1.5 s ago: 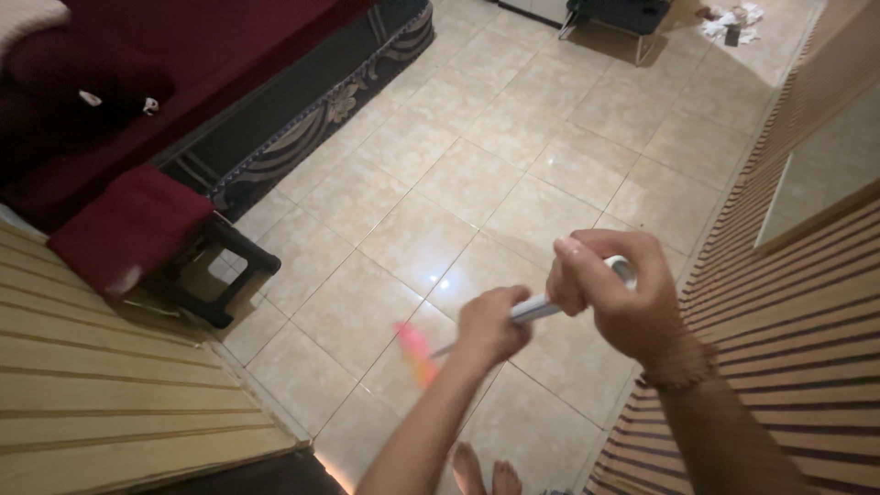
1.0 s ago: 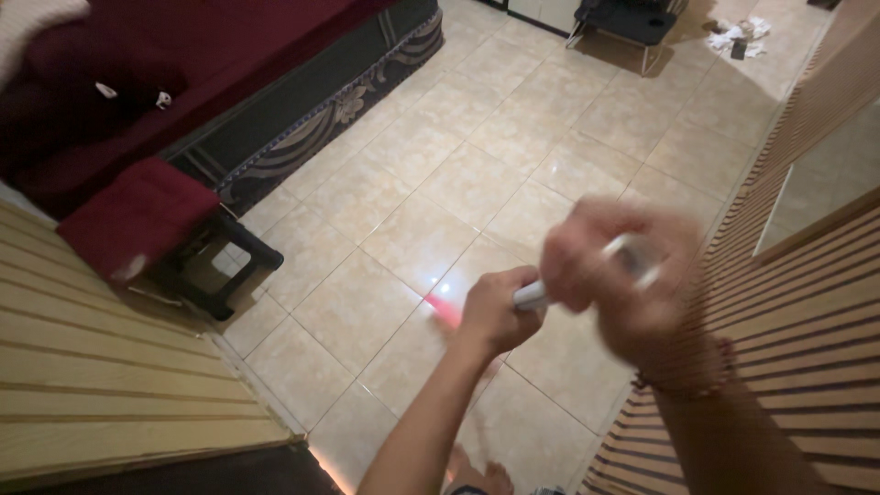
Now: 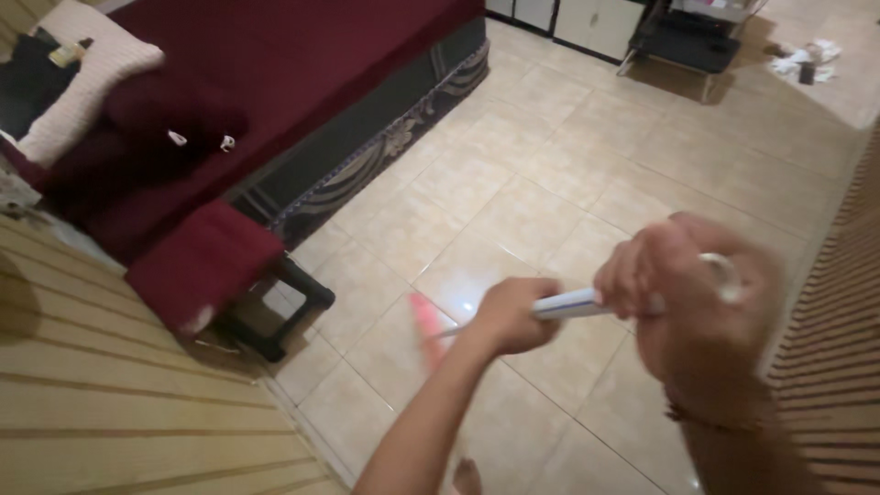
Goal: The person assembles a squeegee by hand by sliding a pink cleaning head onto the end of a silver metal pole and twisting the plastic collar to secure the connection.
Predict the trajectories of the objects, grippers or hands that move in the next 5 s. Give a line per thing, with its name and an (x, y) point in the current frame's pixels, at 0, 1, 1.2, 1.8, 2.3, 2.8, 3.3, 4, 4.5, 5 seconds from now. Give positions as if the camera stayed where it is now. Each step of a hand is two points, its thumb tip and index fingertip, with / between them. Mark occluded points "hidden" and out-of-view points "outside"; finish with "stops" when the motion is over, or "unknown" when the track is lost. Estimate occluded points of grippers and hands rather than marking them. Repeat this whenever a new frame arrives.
squeegee with pink head and silver pole: (547, 307) (491, 242) (411, 306) (558, 253) (459, 266) (502, 184) (351, 152) (403, 90) (375, 112) (454, 70)
left hand: (549, 317)/(549, 312) (508, 262)/(500, 253) (461, 304)/(468, 290) (582, 261)/(582, 252) (501, 279)/(508, 279) (532, 202)/(538, 196) (402, 185)/(406, 180) (439, 136)/(437, 135) (424, 148)/(424, 146) (483, 89)/(489, 92)
right hand: (656, 259)/(640, 294) (542, 186)/(543, 221) (502, 240)/(497, 269) (533, 234)/(536, 252) (548, 215)/(545, 242) (454, 150)/(466, 161) (400, 112)/(397, 134) (362, 43)/(363, 51) (414, 70)/(411, 88) (408, 20)/(417, 29)

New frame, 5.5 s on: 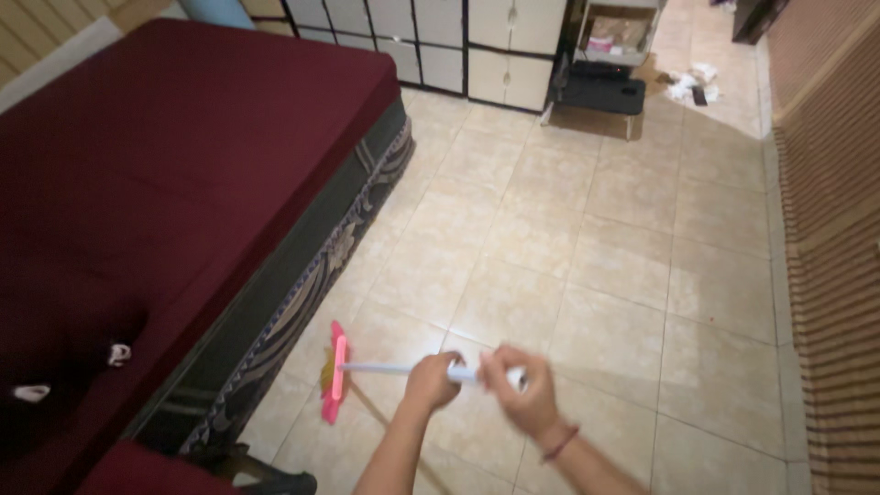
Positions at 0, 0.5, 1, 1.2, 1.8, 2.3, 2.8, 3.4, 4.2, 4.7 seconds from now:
squeegee with pink head and silver pole: (410, 368) (500, 249) (340, 236) (345, 223) (388, 182) (379, 234) (395, 228) (392, 244) (253, 183) (288, 142)
left hand: (457, 374)/(464, 365) (528, 252)/(533, 255) (386, 265)/(394, 259) (402, 247)/(417, 241) (424, 215)/(432, 207) (403, 254)/(417, 252) (436, 258)/(446, 240) (423, 269)/(435, 261) (321, 211)/(326, 213) (331, 148)/(344, 156)
right hand: (484, 352)/(485, 379) (459, 234)/(479, 244) (371, 227)/(373, 240) (386, 193)/(393, 217) (345, 146)/(350, 159) (393, 189)/(385, 216) (377, 188)/(372, 212) (381, 195)/(384, 227) (290, 128)/(285, 149) (222, 108)/(236, 122)

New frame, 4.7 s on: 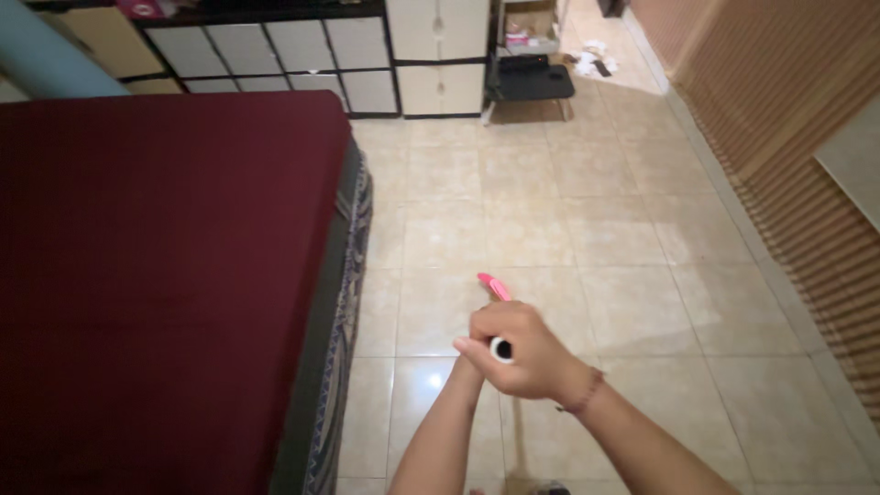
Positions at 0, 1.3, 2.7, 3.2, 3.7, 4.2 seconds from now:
squeegee with pink head and silver pole: (500, 325) (528, 206) (472, 229) (493, 222) (527, 289) outside
left hand: (510, 296)/(523, 298) (531, 229)/(530, 224) (486, 256)/(493, 255) (518, 265)/(517, 264) (545, 321)/(542, 306) outside
right hand: (459, 336)/(486, 347) (587, 147)/(587, 167) (495, 157)/(490, 191) (478, 172)/(486, 184) (525, 286)/(518, 291) outside

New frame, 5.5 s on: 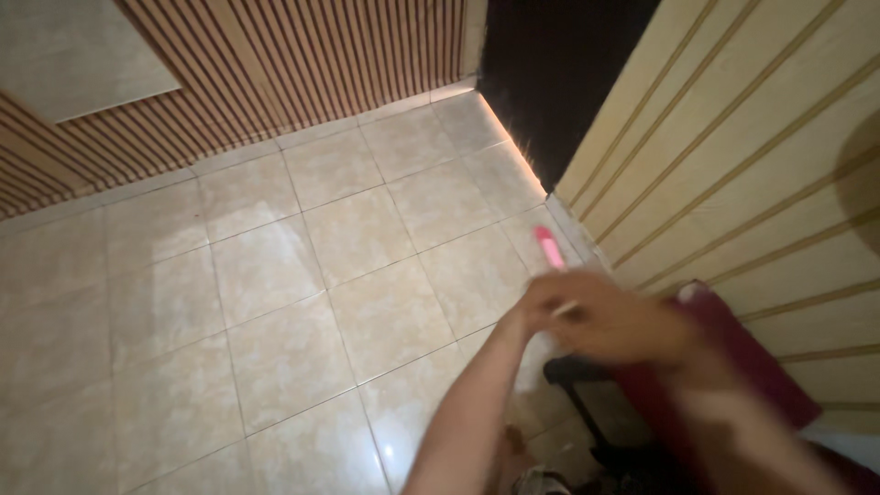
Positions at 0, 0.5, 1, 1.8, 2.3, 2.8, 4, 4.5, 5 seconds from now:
squeegee with pink head and silver pole: (561, 292) (525, 304) (636, 312) (620, 322) (660, 207) (584, 122) (542, 32) (460, 79) outside
left hand: (596, 292)/(599, 277) (540, 311)/(538, 311) (643, 317)/(635, 301) (618, 325)/(607, 319) (657, 231)/(659, 220) (588, 156)/(596, 146) (567, 48)/(564, 46) (498, 99)/(484, 113) (614, 39)/(609, 40)
right hand: (540, 319)/(540, 319) (615, 263)/(605, 290) (879, 281)/(835, 306) (727, 304)/(718, 326) (810, 159)/(799, 184) (610, 73)/(599, 91) (526, 5)/(532, 12) (527, 36)/(525, 47) outside

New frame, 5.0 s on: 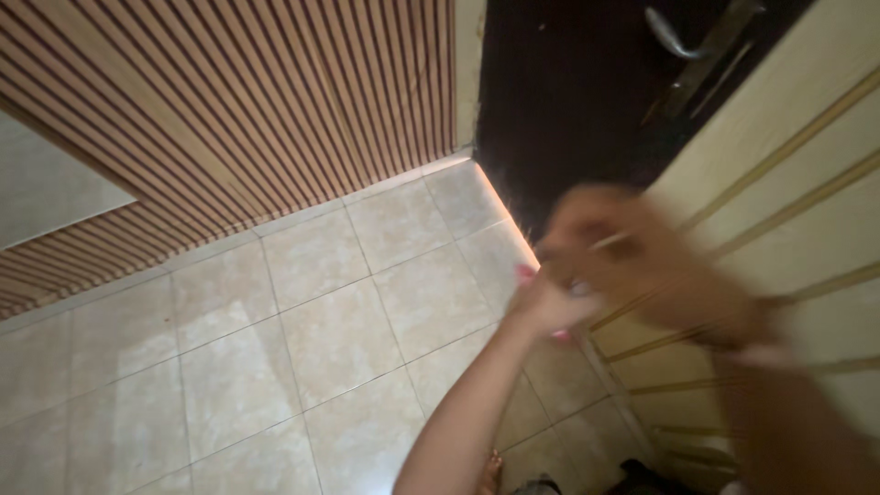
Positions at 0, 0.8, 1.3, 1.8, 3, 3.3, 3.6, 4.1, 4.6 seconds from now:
squeegee with pink head and silver pole: (575, 286) (297, 417) (416, 338) (445, 262) (361, 121) (259, 161) (323, 58) (363, 30) (315, 104)
left hand: (598, 302)/(592, 291) (372, 410)/(373, 404) (465, 331)/(474, 310) (470, 275)/(464, 276) (392, 144)/(391, 151) (320, 171)/(322, 172) (357, 91)/(358, 86) (384, 51)/(387, 45) (365, 121)/(362, 126)
right hand: (570, 246)/(588, 271) (404, 403)/(402, 410) (368, 339)/(379, 326) (442, 229)/(457, 232) (356, 50)/(362, 63) (312, 106)/(315, 118) outside (313, 2)/(326, 9) (372, 38)/(372, 48)

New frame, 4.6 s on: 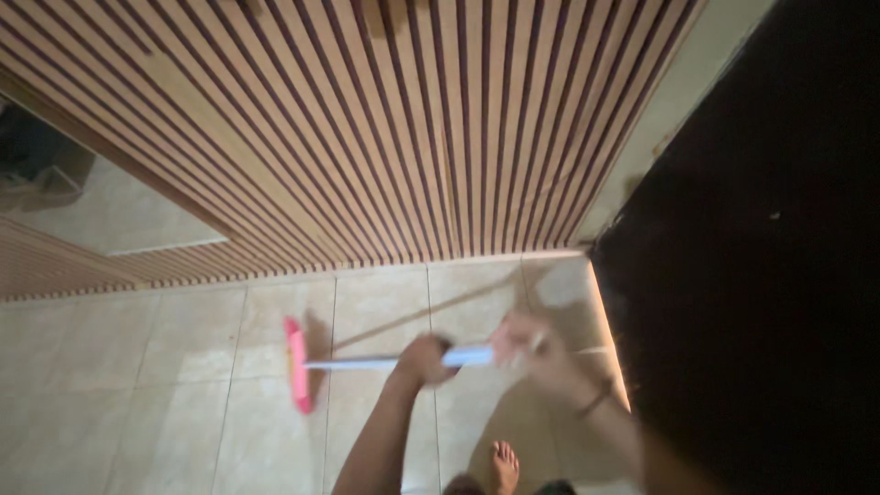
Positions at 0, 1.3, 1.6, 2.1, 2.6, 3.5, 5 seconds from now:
squeegee with pink head and silver pole: (399, 362) (539, 239) (435, 233) (206, 286) (68, 301) (157, 325) (288, 494)
left hand: (463, 359)/(456, 356) (565, 254)/(559, 249) (465, 254)/(472, 235) (252, 278)/(244, 285) (144, 294)/(145, 292) (202, 316)/(197, 330) (303, 442)/(298, 456)
right hand: (512, 336)/(508, 347) (577, 170)/(576, 185) (423, 200)/(429, 207) (208, 244)/(212, 258) outside/(12, 266) (102, 298)/(119, 299) (209, 454)/(237, 451)

